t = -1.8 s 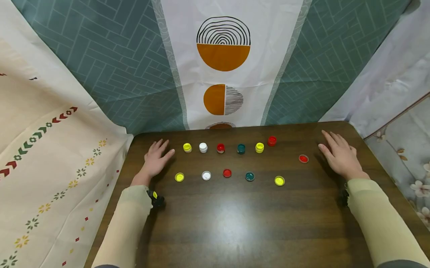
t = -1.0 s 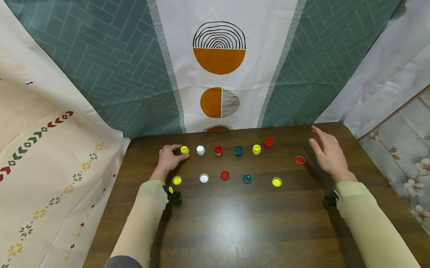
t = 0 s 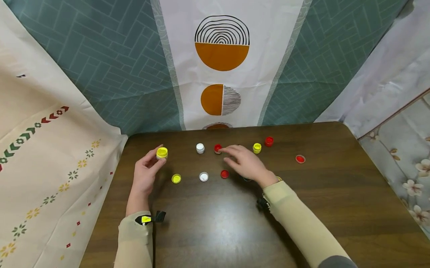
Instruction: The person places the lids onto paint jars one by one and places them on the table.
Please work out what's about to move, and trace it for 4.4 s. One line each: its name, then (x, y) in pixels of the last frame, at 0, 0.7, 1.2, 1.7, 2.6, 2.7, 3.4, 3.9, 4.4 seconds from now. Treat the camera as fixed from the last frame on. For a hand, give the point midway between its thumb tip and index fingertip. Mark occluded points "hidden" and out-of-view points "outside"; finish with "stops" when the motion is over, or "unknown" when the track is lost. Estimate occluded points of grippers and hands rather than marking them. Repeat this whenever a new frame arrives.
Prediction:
yellow paint jar: (162, 153) (157, 156) (158, 155) (179, 157) (203, 165) (204, 165) (205, 169) stops
yellow jar lid: (176, 179) (176, 179) (176, 180) (210, 156) (216, 162) (215, 162) (211, 166) stops
left hand: (161, 153) (156, 156) (157, 155) (177, 157) (200, 165) (200, 166) (202, 169) (203, 169) (204, 171)
right hand: (221, 155) (171, 179) (171, 179) (207, 158) (214, 162) (213, 163) (209, 168) (208, 169) (210, 171)

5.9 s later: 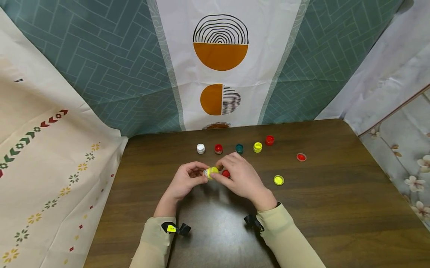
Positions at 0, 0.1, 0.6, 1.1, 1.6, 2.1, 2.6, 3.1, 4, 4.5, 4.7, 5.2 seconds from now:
yellow paint jar: (209, 173) (210, 174) (208, 172) (208, 173) (209, 174) (209, 173) (211, 170) (211, 170) (206, 165) (185, 156) (182, 154) (182, 151)
yellow jar lid: (214, 171) (215, 172) (212, 171) (214, 172) (214, 172) (213, 173) (215, 168) (215, 167) (208, 163) (185, 154) (182, 152) (182, 149)
left hand: (207, 175) (208, 175) (205, 171) (207, 171) (208, 174) (207, 172) (210, 174) (210, 173) (204, 166) (185, 157) (182, 155) (181, 151)
right hand: (213, 174) (214, 174) (211, 174) (212, 174) (212, 173) (209, 175) (212, 172) (213, 170) (212, 164) (220, 158) (219, 160) (217, 166)

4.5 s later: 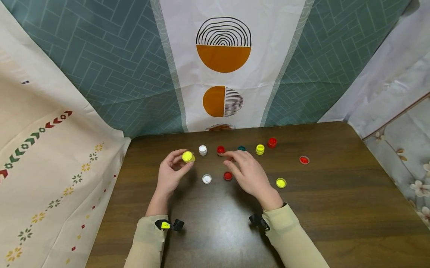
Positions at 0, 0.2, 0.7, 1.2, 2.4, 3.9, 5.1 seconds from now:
white paint jar: (203, 150) (203, 150) (203, 150) (203, 150) (203, 150) (190, 157) (204, 161)
white jar lid: hidden hidden hidden hidden hidden (205, 179) (225, 158)
left hand: (187, 158) (184, 156) (183, 153) (183, 153) (203, 147) (191, 157) (201, 163)
right hand: (222, 160) (221, 162) (219, 168) (220, 171) (224, 171) (201, 181) (221, 158)

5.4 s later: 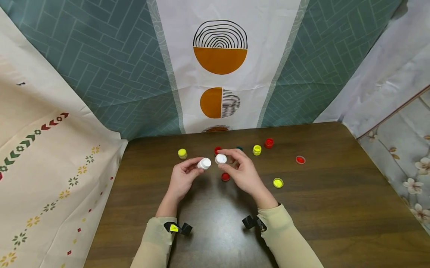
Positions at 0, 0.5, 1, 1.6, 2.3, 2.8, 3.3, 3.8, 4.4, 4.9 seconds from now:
white paint jar: (204, 164) (208, 167) (207, 170) (209, 171) (210, 173) (208, 172) (208, 173) (210, 176) stops
white jar lid: (221, 159) (214, 165) (213, 169) (214, 169) (215, 171) (213, 171) (214, 172) stops
left hand: (202, 166) (205, 169) (206, 171) (207, 172) (208, 173) (206, 172) (206, 173) (209, 175) stops
right hand: (216, 159) (211, 166) (211, 169) (210, 168) (213, 173) (213, 170) (213, 173) (215, 173) (213, 174) (216, 174)

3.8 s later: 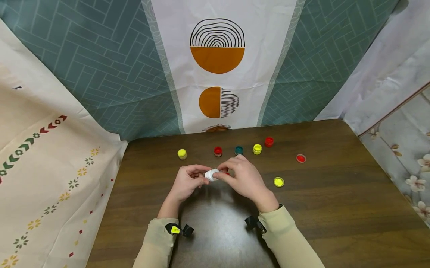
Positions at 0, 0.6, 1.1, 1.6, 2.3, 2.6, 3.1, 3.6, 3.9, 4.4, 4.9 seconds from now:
white paint jar: (210, 176) (208, 175) (210, 176) (209, 175) (211, 176) (211, 176) (211, 178) (202, 168) (197, 156) stops
white jar lid: (216, 174) (214, 173) (216, 174) (215, 175) (215, 174) (215, 174) (217, 175) (203, 166) (197, 155) (194, 150) (194, 152)
left hand: (208, 176) (206, 174) (208, 176) (208, 175) (212, 177) (212, 177) (214, 177) (202, 169) (196, 157) (195, 151) (195, 153)
right hand: (214, 173) (212, 174) (215, 174) (213, 176) (217, 175) (216, 175) (217, 177) (224, 162) (229, 161) (228, 164) (227, 167)

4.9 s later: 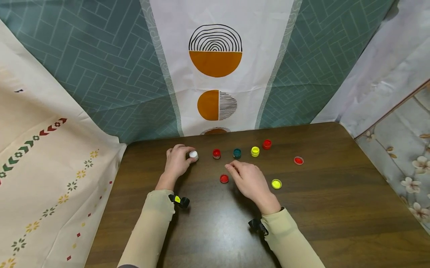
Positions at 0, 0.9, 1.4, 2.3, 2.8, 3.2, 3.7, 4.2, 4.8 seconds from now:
dark red paint jar: (216, 154) (216, 154) (217, 153) (213, 153) (203, 167) (200, 167) (201, 167) (204, 168) (210, 171)
red jar lid: (224, 179) (224, 179) (224, 179) (224, 179) (224, 179) (223, 179) (223, 181) (224, 174) (225, 164)
left hand: (194, 155) (202, 149) (215, 152) (213, 154) (202, 167) (198, 168) (198, 167) (202, 169) (206, 172)
right hand: (226, 169) (231, 166) (234, 168) (233, 169) (222, 176) (217, 180) (217, 182) (220, 167) (219, 165)

